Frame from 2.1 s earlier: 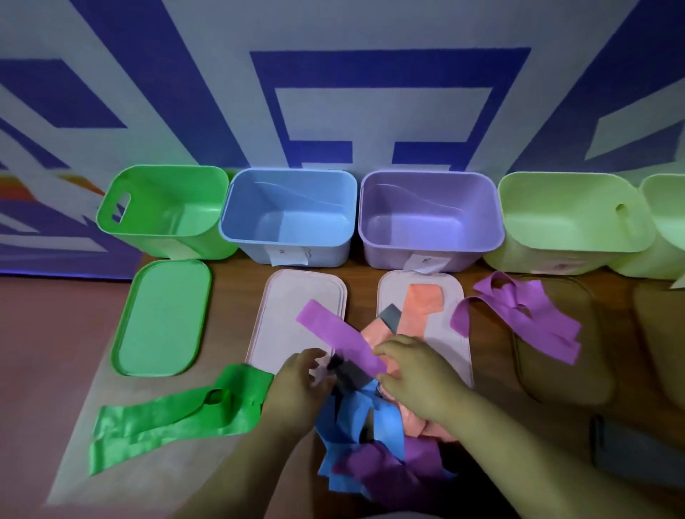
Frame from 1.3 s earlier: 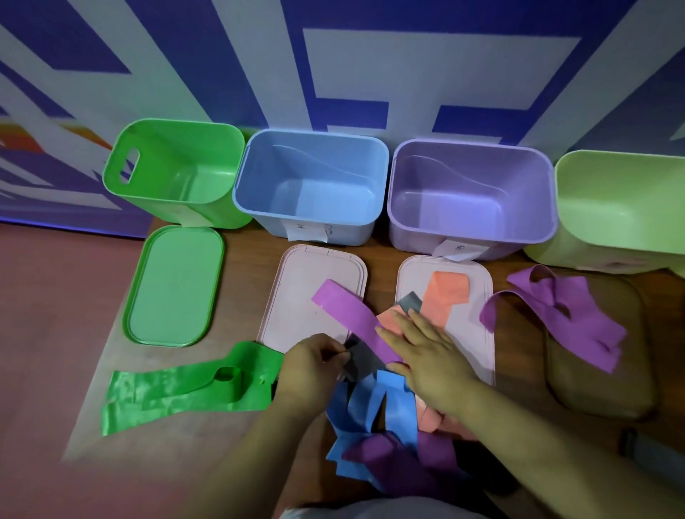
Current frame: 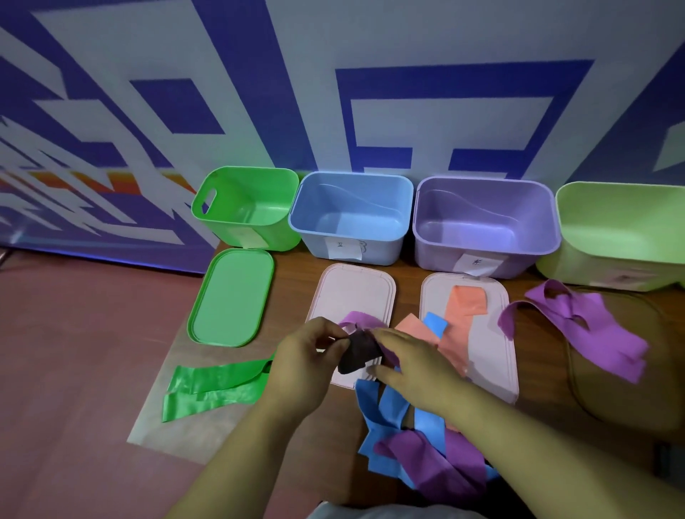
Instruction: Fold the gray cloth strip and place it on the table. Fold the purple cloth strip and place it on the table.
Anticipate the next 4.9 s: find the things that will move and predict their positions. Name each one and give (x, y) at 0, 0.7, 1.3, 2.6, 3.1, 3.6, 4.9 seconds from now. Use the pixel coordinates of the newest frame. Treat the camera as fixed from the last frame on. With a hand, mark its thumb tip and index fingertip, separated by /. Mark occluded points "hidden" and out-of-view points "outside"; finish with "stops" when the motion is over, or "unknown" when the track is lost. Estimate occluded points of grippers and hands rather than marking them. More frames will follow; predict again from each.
gray cloth strip: (359, 351) (475, 350) outside outside stops
bunched purple cloth strip: (437, 463) (437, 463) (437, 463) (437, 463) (433, 467) (438, 460) (574, 336)
left hand: (340, 344)/(344, 343) (458, 348)/(466, 345) outside (465, 439)/(451, 406) (415, 456)/(416, 420) (409, 436)/(417, 430) (567, 316)/(572, 309)
right hand: (370, 367)/(365, 330) (493, 412)/(505, 366) outside (542, 448)/(547, 404) (467, 454)/(456, 417) (476, 457)/(466, 435) (652, 343)/(655, 331)

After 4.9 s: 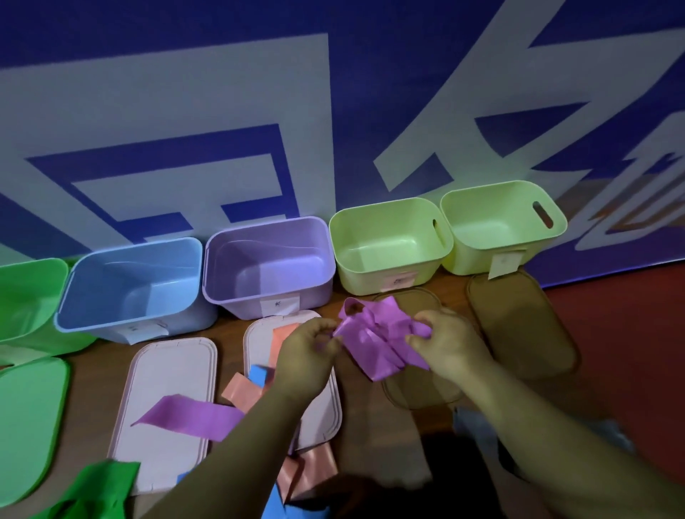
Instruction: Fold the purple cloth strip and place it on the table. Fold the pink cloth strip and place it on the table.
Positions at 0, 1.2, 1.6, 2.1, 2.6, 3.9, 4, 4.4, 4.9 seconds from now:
purple cloth strip: (195, 416) (191, 415) (190, 406) (195, 403) (229, 373) (376, 334) stops
pink cloth strip: (244, 393) (244, 393) (244, 393) (244, 393) (244, 393) (262, 406) (263, 405) (263, 414) (256, 417)
left hand: (339, 339)/(341, 332) (153, 418)/(145, 395) (141, 408)/(143, 397) (127, 401)/(120, 393) (155, 380)/(150, 371) (238, 413)/(238, 395) (237, 413)/(238, 392) (222, 400)/(234, 395) (212, 404)/(218, 401)
right hand: (409, 338)/(413, 325) (194, 430)/(203, 401) (173, 432)/(186, 382) (196, 414)/(186, 407) (236, 382)/(220, 370) (283, 415)/(287, 387) (273, 424)/(279, 394) (258, 416)/(277, 381) (249, 433)/(256, 417)

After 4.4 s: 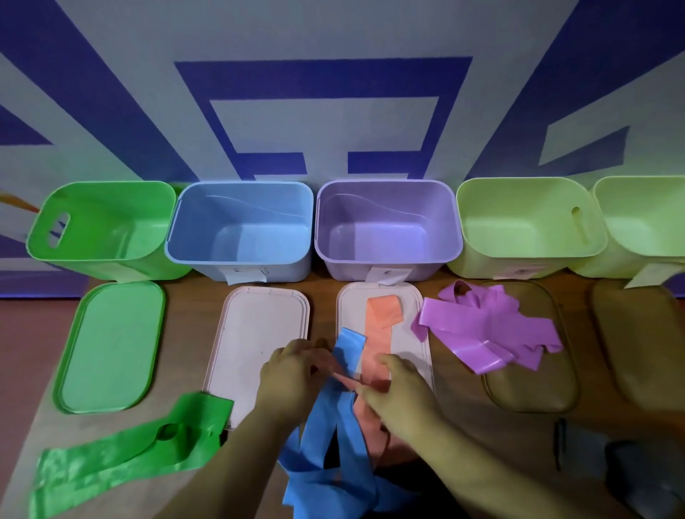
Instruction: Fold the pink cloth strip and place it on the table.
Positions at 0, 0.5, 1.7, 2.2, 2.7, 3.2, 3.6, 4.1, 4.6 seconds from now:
pink cloth strip: (342, 377) (336, 378) (470, 430) (474, 488) stops
pink cloth strip: (378, 342) (378, 342) (378, 342) (378, 342) (378, 342) (378, 342) (373, 355) (408, 356) (463, 426)
left hand: (329, 364)/(337, 359) (317, 365)/(326, 364) (482, 440)/(490, 435) (410, 437)/(407, 412) (366, 417)/(362, 394) (372, 398)/(368, 371) (358, 384)/(362, 373) (378, 376)/(387, 375) (447, 431)/(451, 431)
right hand: (361, 386)/(376, 353) (351, 401)/(355, 385) (528, 474)/(527, 460) (485, 469)/(479, 446) (408, 415)/(402, 395) (396, 353)/(387, 331) (401, 322)/(383, 298) (460, 377)/(456, 361) (531, 466)/(529, 423)

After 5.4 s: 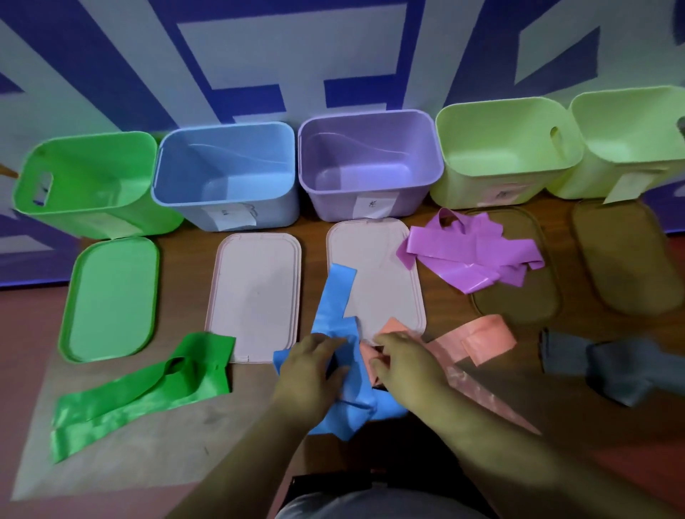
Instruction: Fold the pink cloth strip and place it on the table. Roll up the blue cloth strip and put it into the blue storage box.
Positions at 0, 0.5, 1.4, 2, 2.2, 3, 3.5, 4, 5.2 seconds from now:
pink cloth strip: (371, 362) (371, 351) (483, 329) (495, 324) stops
blue cloth strip: (353, 412) (353, 412) (353, 412) (353, 412) (353, 412) (326, 415) (262, 393) (284, 373) (299, 355)
blue cloth strip: (351, 353) (351, 353) (351, 353) (351, 353) (351, 353) (352, 354) (294, 386) (313, 362) (291, 348)
blue cloth strip: (333, 305) (333, 305) (333, 305) (333, 305) (333, 305) (332, 322) (315, 326) (320, 341) (322, 377)
left hand: (344, 367)/(342, 338) (350, 348)/(357, 332) (460, 352)/(471, 341) (390, 369)/(387, 355) (345, 376)/(334, 356) (314, 399)/(322, 377) (275, 388)/(270, 372) (284, 393)/(284, 364) (285, 342)/(281, 319)
right hand: (374, 360)/(373, 344) (364, 349)/(371, 351) (541, 307)/(543, 305) (459, 348)/(452, 333) (401, 378)/(393, 356) (377, 407)/(366, 385) (322, 370)/(293, 355) (348, 375)/(328, 339) (321, 349)/(300, 306)

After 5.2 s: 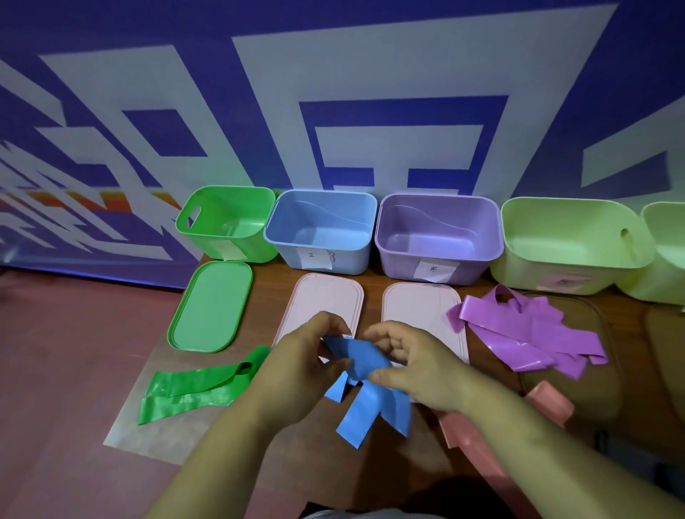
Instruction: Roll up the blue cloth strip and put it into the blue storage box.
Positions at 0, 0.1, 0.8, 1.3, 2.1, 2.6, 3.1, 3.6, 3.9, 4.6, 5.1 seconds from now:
blue cloth strip: (362, 356) (366, 353) (377, 351) (306, 347) (289, 364) (287, 370) (284, 336) (292, 297) (298, 302) (312, 305) (311, 312)
blue cloth strip: (342, 383) (342, 383) (342, 383) (342, 383) (337, 366) (337, 366) (307, 338) (281, 326) (287, 322) (251, 326) (260, 314)
left hand: (344, 360)/(346, 339) (338, 356)/(340, 344) (357, 337)/(350, 326) (280, 320)/(284, 310) (263, 325)/(261, 325) (254, 333)/(251, 335) (251, 297)/(248, 297) (246, 265)/(243, 259) (254, 254)/(255, 249) (240, 266)/(253, 257) (249, 265)/(262, 256)
right hand: (370, 376)/(361, 336) (382, 370)/(370, 345) (415, 380)/(414, 365) (339, 364)/(334, 352) (333, 390)/(340, 379) (335, 391)/(333, 376) (317, 343)/(314, 320) (298, 292)/(286, 288) (298, 287)/(289, 275) (273, 284)/(256, 275) (286, 275)/(275, 267)

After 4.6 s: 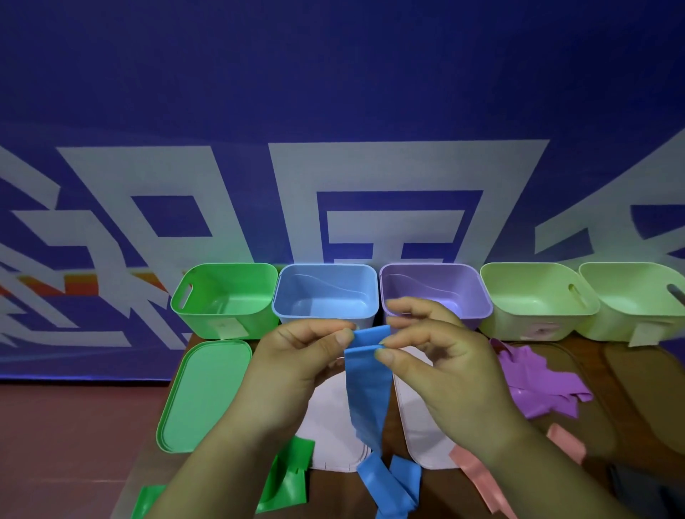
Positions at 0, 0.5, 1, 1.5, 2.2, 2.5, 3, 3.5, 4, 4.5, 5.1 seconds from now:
blue cloth strip: (367, 375) (365, 379) (372, 381) (335, 410) (313, 446) (316, 438) (343, 409) (360, 401) (371, 398) (366, 385) (357, 378)
blue cloth strip: (370, 396) (370, 384) (374, 387) (337, 412) (315, 446) (318, 437) (345, 410) (363, 403) (374, 401) (369, 389) (361, 382)
blue cloth strip: (392, 487) (392, 487) (392, 487) (392, 487) (385, 490) (383, 486) (394, 458) (380, 377) (377, 400) (376, 396) (367, 386)
left hand: (351, 340)/(357, 331) (356, 338)/(365, 329) (361, 348)/(360, 327) (330, 383)/(334, 378) (315, 419)/(320, 420) (317, 410)/(322, 407) (339, 389)/(342, 377) (356, 366)/(353, 356) (358, 350)/(360, 342) (351, 338)/(352, 330) (348, 328)/(347, 316)
right hand: (378, 353)/(379, 345) (382, 345)/(386, 338) (381, 343)/(386, 331) (386, 403)/(386, 392) (379, 458)/(372, 450) (379, 455)/(373, 455) (386, 414)/(382, 402) (391, 351)/(390, 342) (389, 340)/(385, 334) (383, 335)/(377, 327) (375, 331)/(373, 318)

